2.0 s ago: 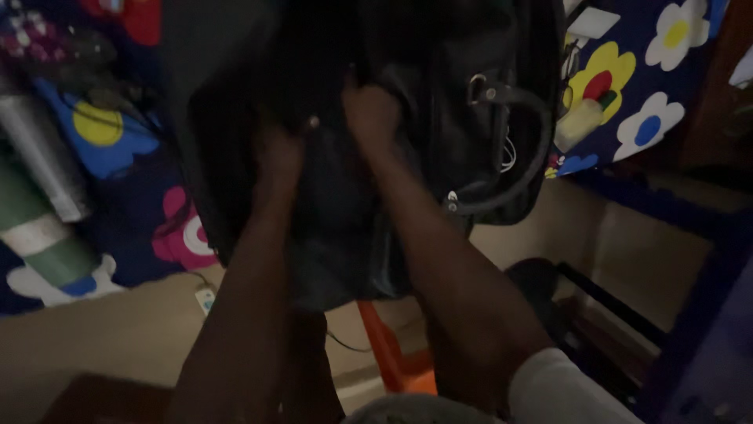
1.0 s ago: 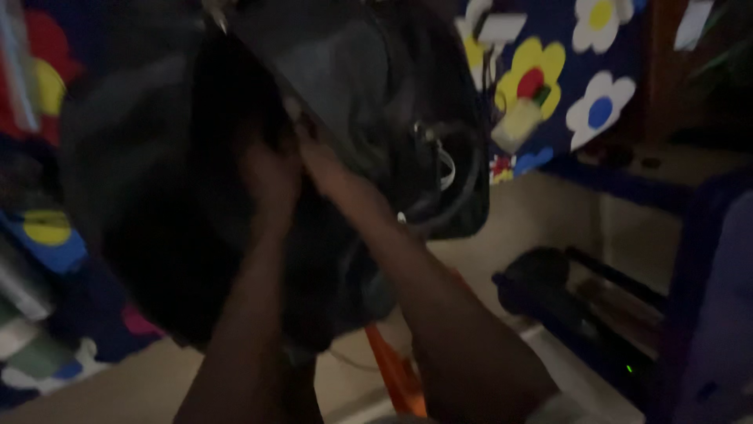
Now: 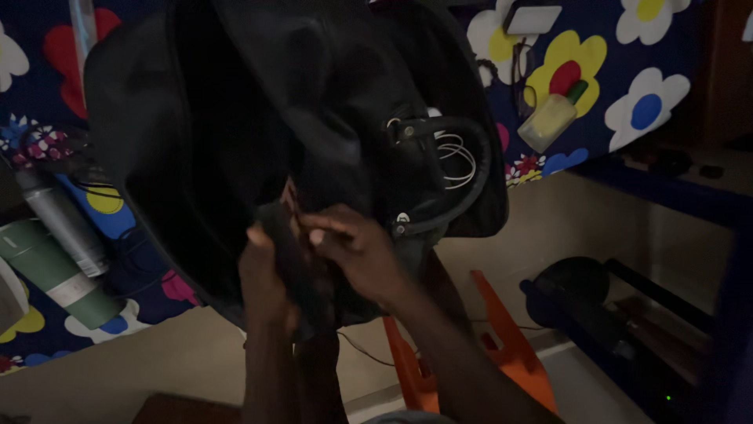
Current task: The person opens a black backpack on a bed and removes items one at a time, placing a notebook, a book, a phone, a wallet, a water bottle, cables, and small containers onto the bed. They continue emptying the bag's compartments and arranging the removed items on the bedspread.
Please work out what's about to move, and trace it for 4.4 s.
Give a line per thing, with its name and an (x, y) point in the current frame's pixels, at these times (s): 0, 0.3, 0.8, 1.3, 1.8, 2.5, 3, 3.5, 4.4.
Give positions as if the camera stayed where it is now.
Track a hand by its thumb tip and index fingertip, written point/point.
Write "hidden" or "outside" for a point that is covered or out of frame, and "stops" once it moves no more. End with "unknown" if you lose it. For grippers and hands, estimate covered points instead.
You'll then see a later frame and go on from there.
black leather bag: (288, 153) (288, 153) (288, 153) (288, 153) (288, 153) (288, 153) (303, 134) (342, 144) (302, 150)
folded chessboard box: (298, 259) (297, 230) outside outside outside hidden hidden hidden hidden
left hand: (254, 223)/(291, 221) (246, 232)/(289, 177) outside outside outside outside (278, 145)/(255, 122) (295, 124)/(248, 106) (277, 126)/(232, 107)
right hand: (307, 230)/(296, 217) (340, 230)/(340, 178) outside outside outside (446, 133)/(427, 122) (299, 171)/(306, 131) (337, 54)/(356, 25) (339, 198)/(341, 173)

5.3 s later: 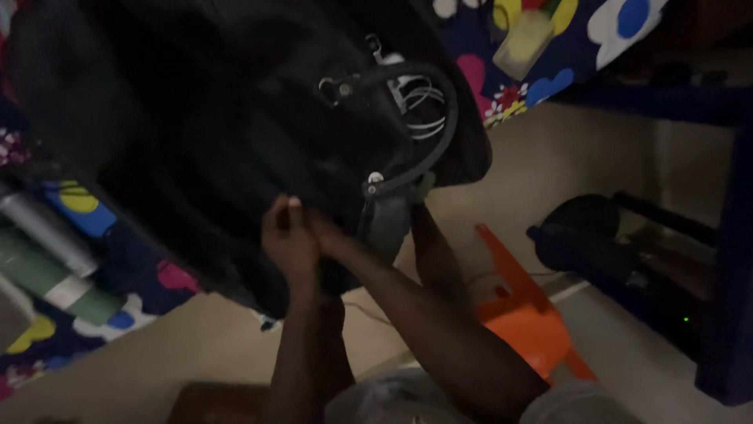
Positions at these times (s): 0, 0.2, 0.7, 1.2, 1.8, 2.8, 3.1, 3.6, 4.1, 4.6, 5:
black leather bag: (253, 130) (265, 118) (255, 105) (254, 109) (253, 109) (243, 134) stops
white charger plug: (394, 61) (394, 61) (394, 61) (394, 61) (394, 61) (386, 79) (386, 90) (388, 89) (399, 113) (446, 88) (545, 38)
coiled white cable: (421, 110) (421, 110) (421, 110) (421, 110) (421, 110) (414, 109) (402, 118) (390, 121) (399, 116) (393, 82) (465, 131)
left hand: (294, 198)/(285, 196) (321, 182)/(319, 183) (443, 140)/(421, 116) (437, 87)/(386, 66) (304, 181)/(275, 171) (402, 82)/(378, 57) (401, 93)/(383, 78) (401, 90)/(389, 72) (391, 89)/(383, 91) (443, 61)/(411, 46) (557, 17)/(541, 25)
right hand: (293, 221)/(288, 221) (327, 214)/(315, 200) (432, 146)/(420, 134) (412, 124)/(411, 107) (312, 256)/(314, 209) (412, 117)/(436, 89) (404, 115)/(414, 97) (398, 128)/(410, 100) (398, 145)/(416, 97) (446, 103)/(447, 86) (534, 55)/(528, 40)

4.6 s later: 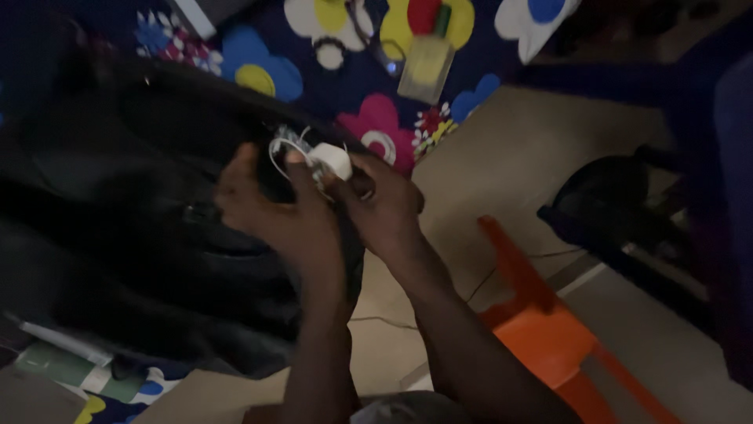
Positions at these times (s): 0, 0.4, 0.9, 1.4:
white charger plug: (331, 161) (431, 77) outside outside
coiled white cable: (292, 153) (393, 173) stops
left hand: (295, 157)/(258, 150) (413, 76)/(410, 78) (422, 1)/(397, 0) outside
right hand: (333, 178)/(336, 155) (419, 104)/(416, 82) outside outside

